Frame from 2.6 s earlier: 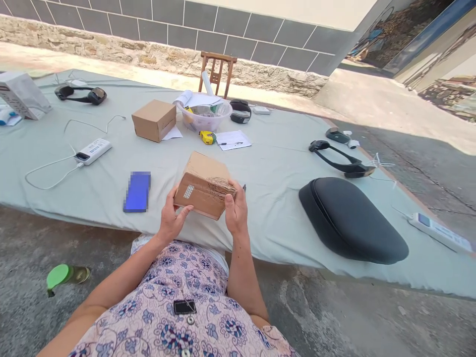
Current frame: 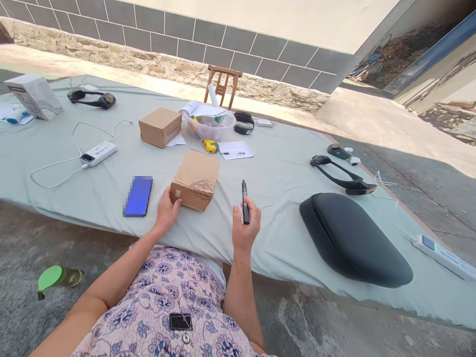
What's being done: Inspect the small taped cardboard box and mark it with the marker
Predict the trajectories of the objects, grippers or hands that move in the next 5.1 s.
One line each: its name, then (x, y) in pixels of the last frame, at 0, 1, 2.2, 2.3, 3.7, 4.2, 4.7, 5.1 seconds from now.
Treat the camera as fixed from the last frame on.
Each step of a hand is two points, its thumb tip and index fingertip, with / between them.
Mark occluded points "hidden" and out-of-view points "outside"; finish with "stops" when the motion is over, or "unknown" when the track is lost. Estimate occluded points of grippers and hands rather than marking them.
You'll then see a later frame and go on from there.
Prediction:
small taped cardboard box: (196, 179) (199, 177) (199, 177) (199, 177) (199, 182) (210, 203) (218, 205) (213, 205)
black marker pen: (245, 202) (243, 207) (249, 211) stops
smartphone with blue screen: (138, 196) (146, 197) (189, 211) (189, 210) (134, 201) stops
left hand: (178, 200)/(175, 188) (137, 195)/(136, 194) (177, 211)/(174, 208) (177, 211)/(174, 207) (179, 207)/(176, 188) (201, 217)/(181, 191) (206, 218)/(187, 191) (194, 213)/(182, 187)
right hand: (237, 207)/(242, 198) (244, 212)/(249, 206) (184, 240)/(184, 225) (184, 239)/(184, 225) (200, 218)/(213, 198) (213, 220)/(235, 202) (226, 219)/(241, 205) (230, 222)/(240, 205)

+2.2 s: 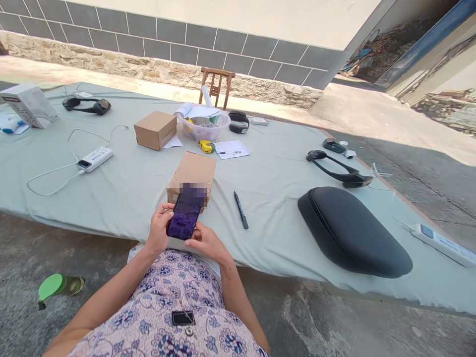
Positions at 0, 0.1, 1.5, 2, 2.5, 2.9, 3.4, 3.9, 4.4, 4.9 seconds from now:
small taped cardboard box: (193, 176) (193, 176) (195, 183) (204, 202) (212, 203) (208, 204) (199, 209) (193, 208) (193, 208) (196, 204)
smartphone with blue screen: (186, 212) (186, 211) (132, 204) stops
left hand: (174, 213)/(172, 209) (174, 212)/(172, 209) (178, 208)/(174, 190) (198, 217)/(178, 192) (203, 218)/(183, 192) (191, 213)/(179, 188) (186, 220)/(178, 195) (187, 212)/(170, 193) (185, 210)/(167, 183) (205, 238)/(184, 191)
right hand: (183, 241)/(183, 226) (183, 240)/(183, 226) (199, 219)/(211, 198) (211, 219)/(232, 201) (223, 218)/(237, 204) (227, 221)/(237, 203) (220, 220)/(220, 215) (208, 219)/(210, 216) (208, 225)/(210, 214) (212, 223)/(217, 214)

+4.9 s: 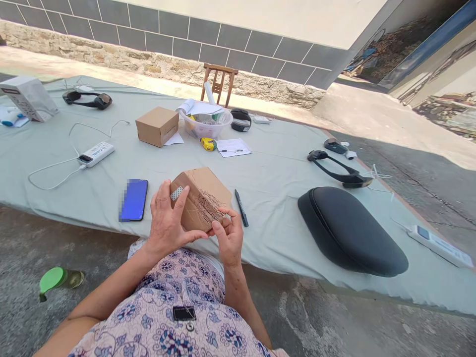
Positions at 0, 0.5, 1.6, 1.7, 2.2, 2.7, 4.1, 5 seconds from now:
small taped cardboard box: (201, 200) (207, 196) (214, 189) (215, 187) (212, 177) (213, 175) (209, 179) (207, 188)
left hand: (207, 235)/(187, 187) (205, 235)/(195, 194) (208, 203)/(212, 191) (206, 200)/(211, 188) (207, 180)/(208, 173) (198, 192)/(193, 174) (184, 196)/(183, 184) (187, 196)/(185, 187)
right hand: (214, 220)/(219, 211) (228, 216)/(232, 208) (227, 204)/(244, 190) (217, 198)/(236, 182) (220, 185)/(235, 172) (209, 206)/(216, 200) (228, 197)/(249, 184) (231, 202)/(226, 196)

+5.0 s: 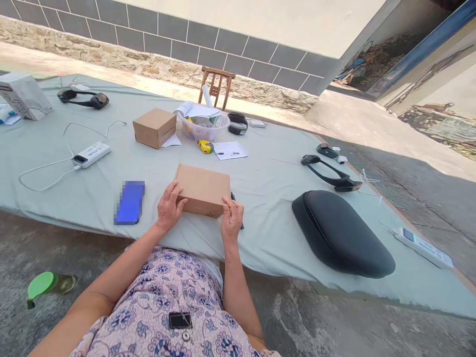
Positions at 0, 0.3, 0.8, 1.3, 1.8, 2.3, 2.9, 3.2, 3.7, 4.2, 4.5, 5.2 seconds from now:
left hand: (184, 198)/(182, 189) (182, 201)/(181, 190) (183, 204)/(170, 184) (179, 198)/(172, 190) (184, 202)/(167, 178) (187, 199)/(176, 181) (183, 210)/(174, 196) (183, 208)/(167, 186) (200, 200)/(186, 182) (183, 201)/(170, 183) (176, 211)/(176, 204) (194, 209)/(178, 192)
right hand: (227, 205)/(223, 199) (226, 209)/(229, 200) (218, 209)/(222, 205) (221, 214)/(225, 207) (225, 218)/(242, 204) (216, 211)/(234, 201) (212, 215)/(225, 207) (213, 215)/(230, 205) (206, 199)/(234, 188) (227, 208)/(238, 199) (218, 216)/(222, 211) (206, 213)/(226, 204)

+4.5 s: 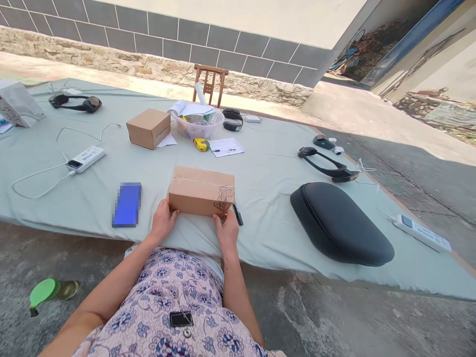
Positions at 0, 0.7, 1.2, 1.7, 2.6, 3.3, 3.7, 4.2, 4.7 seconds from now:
small taped cardboard box: (202, 192) (198, 194) (195, 193) (194, 186) (200, 195) (201, 199) (201, 201) (203, 204) (198, 197)
left hand: (175, 212)/(174, 205) (192, 209)/(175, 193) (178, 202)/(173, 188) (191, 209)/(185, 191) (190, 214)/(186, 197) (192, 213)/(176, 187) (191, 209)/(173, 185) (193, 213)/(176, 188) (194, 214)/(171, 183)
right hand: (217, 215)/(220, 209) (204, 212)/(224, 202) (216, 213)/(219, 206) (190, 223)/(192, 203) (222, 201)/(224, 192) (212, 211)/(227, 192) (209, 215)/(231, 190) (224, 198)/(224, 190) (208, 209)/(226, 189)

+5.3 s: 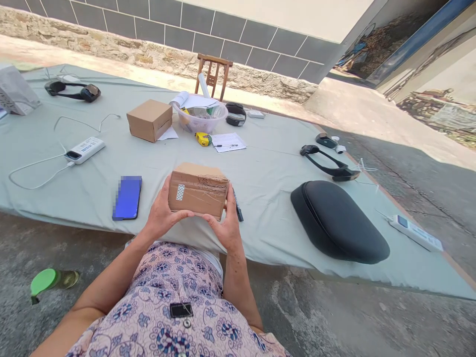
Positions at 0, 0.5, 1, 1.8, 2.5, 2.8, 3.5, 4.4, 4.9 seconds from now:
small taped cardboard box: (199, 191) (202, 192) (200, 193) (192, 174) stops
black marker pen: (239, 213) hidden hidden (232, 195) (210, 208) (219, 214) (237, 204) (232, 200) (230, 203)
smartphone with blue screen: (128, 197) (128, 197) (128, 197) (128, 197) (128, 197) (128, 197) (128, 197) (142, 206) (161, 207)
left hand: (194, 211)/(169, 173) (193, 216)/(179, 179) (188, 209)/(175, 179) (179, 198)/(170, 178) (177, 196)/(169, 179) (178, 196)/(170, 179) (146, 190)/(142, 176) (133, 197)/(134, 195) (153, 200)/(148, 196)
right hand: (205, 212)/(229, 183) (228, 201)/(228, 193) (217, 196)/(225, 189) (234, 210)/(229, 203) (206, 212)/(205, 206) (217, 208)/(212, 210) (233, 204)/(233, 200) (229, 205)/(234, 197) (190, 225)/(190, 208)

